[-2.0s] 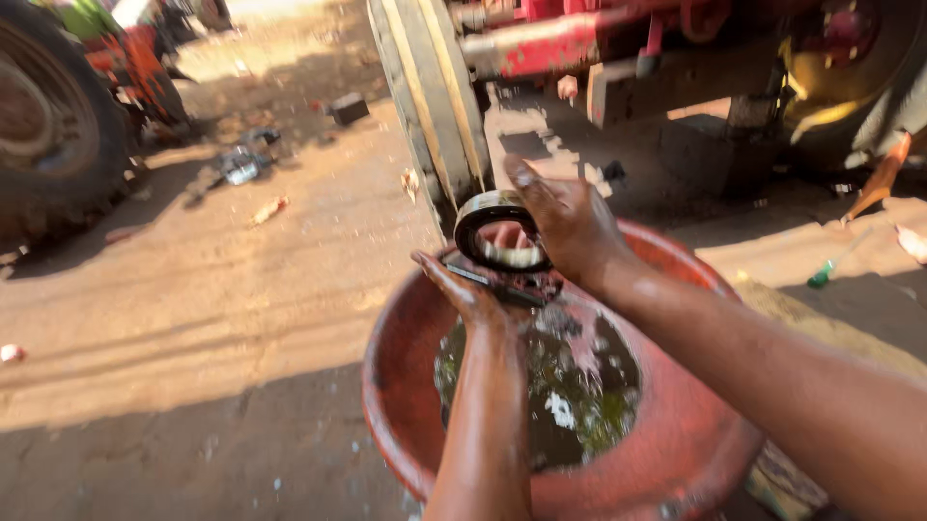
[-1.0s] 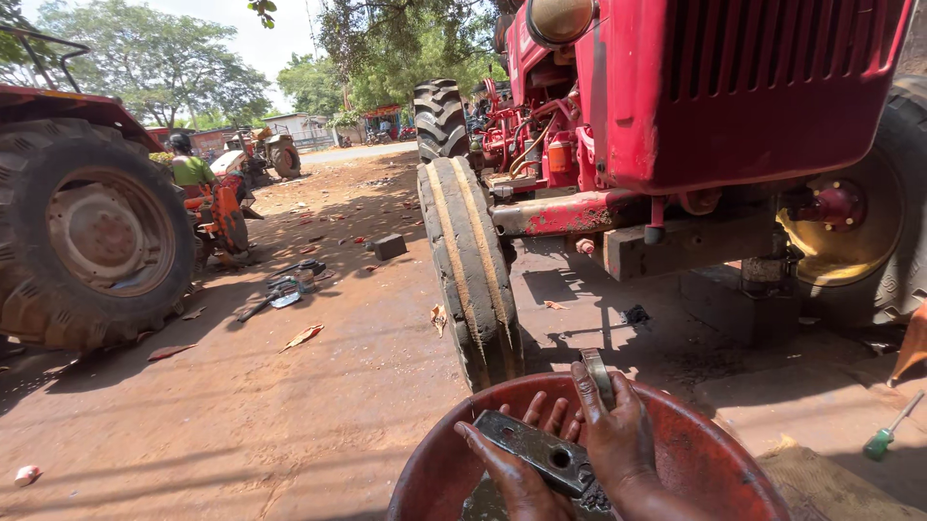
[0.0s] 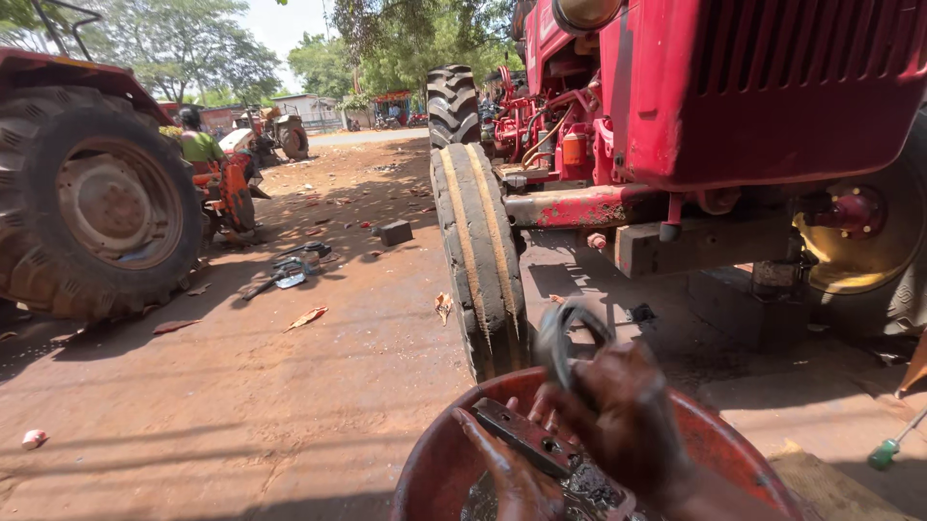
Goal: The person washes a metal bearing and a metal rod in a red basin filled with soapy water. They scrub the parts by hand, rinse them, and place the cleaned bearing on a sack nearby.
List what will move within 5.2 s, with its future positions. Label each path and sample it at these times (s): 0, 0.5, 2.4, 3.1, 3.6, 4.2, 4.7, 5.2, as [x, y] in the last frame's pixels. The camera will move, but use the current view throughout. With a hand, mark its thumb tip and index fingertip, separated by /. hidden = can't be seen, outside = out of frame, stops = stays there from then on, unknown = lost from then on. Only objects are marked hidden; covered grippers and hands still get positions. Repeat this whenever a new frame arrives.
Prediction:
round metal ball bearing: [577, 347] [591, 389] outside outside [552, 453] [523, 418] [521, 469] [534, 481]
dark scrubbing rag: hidden hidden hidden hidden [546, 406] [573, 415] [620, 499] [585, 516]
left hand: [481, 409]/[527, 398] [521, 388]/[538, 384] outside [557, 508]/[533, 493] [547, 423]/[553, 422] [495, 368]/[505, 380] [506, 413]/[517, 431] [524, 422]/[531, 451]
right hand: [591, 324]/[597, 361] [635, 324]/[612, 376] [555, 502]/[561, 492] [623, 512]/[594, 479] [555, 426]/[534, 401] [555, 405]/[547, 427] [598, 474]/[612, 445] outside/[573, 490]

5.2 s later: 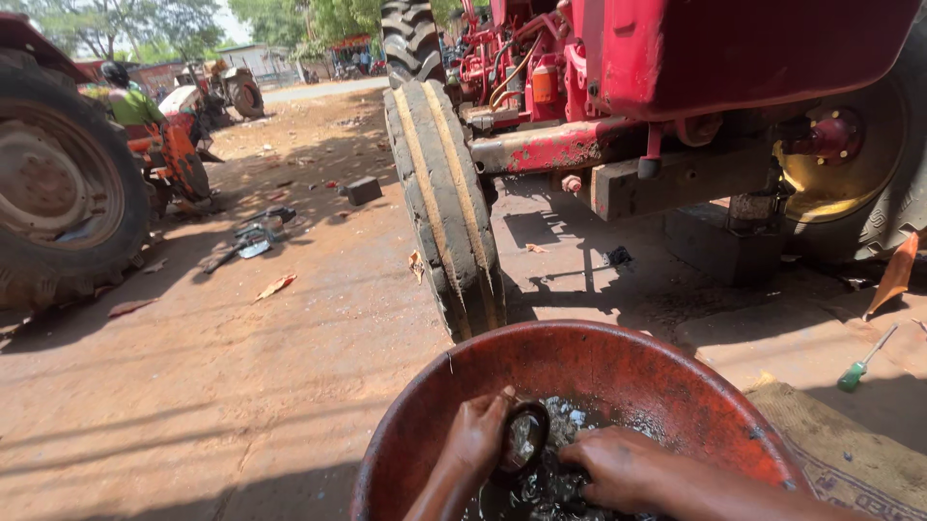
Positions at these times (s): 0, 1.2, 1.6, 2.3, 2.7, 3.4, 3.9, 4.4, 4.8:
round metal ball bearing: [520, 440] [510, 405] [506, 418] [502, 408] [507, 416] [510, 409] [498, 413] [510, 412] [498, 420]
dark scrubbing rag: [574, 470] [516, 379] [502, 392] [513, 364] [522, 375] [534, 374] [519, 366] [520, 375] [496, 384]
left hand: [506, 382]/[515, 409] [473, 361]/[496, 379] [472, 358]/[494, 380] [466, 357]/[488, 387] [469, 356]/[494, 388] [479, 345]/[498, 391] [463, 352]/[487, 389] [474, 349]/[493, 383] [458, 357]/[483, 385]
right hand: [581, 487]/[560, 445] [529, 396]/[509, 375] [530, 387]/[515, 370] [521, 383]/[506, 369] [508, 389]/[502, 371] [513, 399]/[500, 367] [512, 375]/[506, 350] [513, 367]/[512, 352] [501, 381]/[503, 370]

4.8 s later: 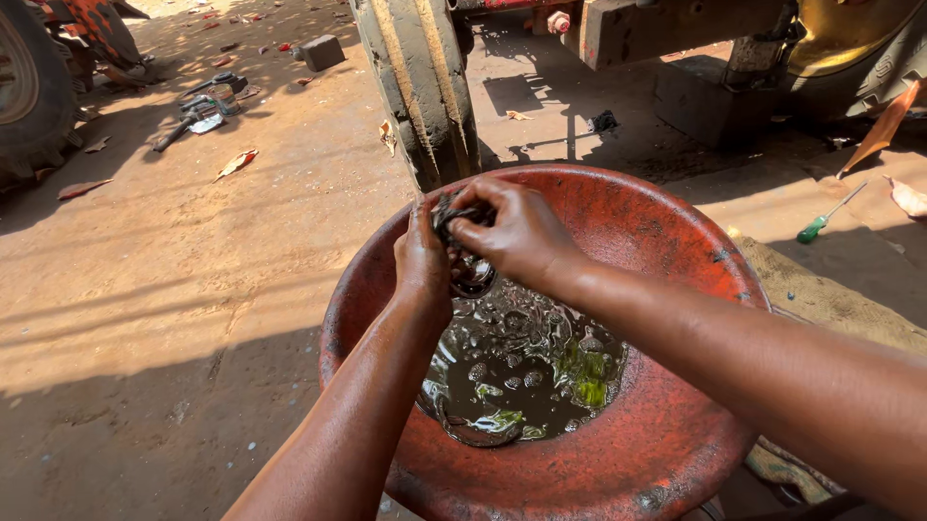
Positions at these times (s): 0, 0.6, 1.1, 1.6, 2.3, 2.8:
dark scrubbing rag: [462, 219] [468, 217] [468, 218] [481, 224] [537, 280] [526, 266]
left hand: [423, 196]/[450, 225] [427, 186]/[463, 233] [429, 186]/[466, 229] [434, 191]/[470, 241] [460, 226]/[479, 241] [443, 213]/[475, 248]
right hand: [467, 213]/[469, 204] [464, 220]/[470, 208] [472, 217]/[475, 206] [474, 226]/[478, 215] [554, 297]/[534, 279] [537, 279]/[519, 258]

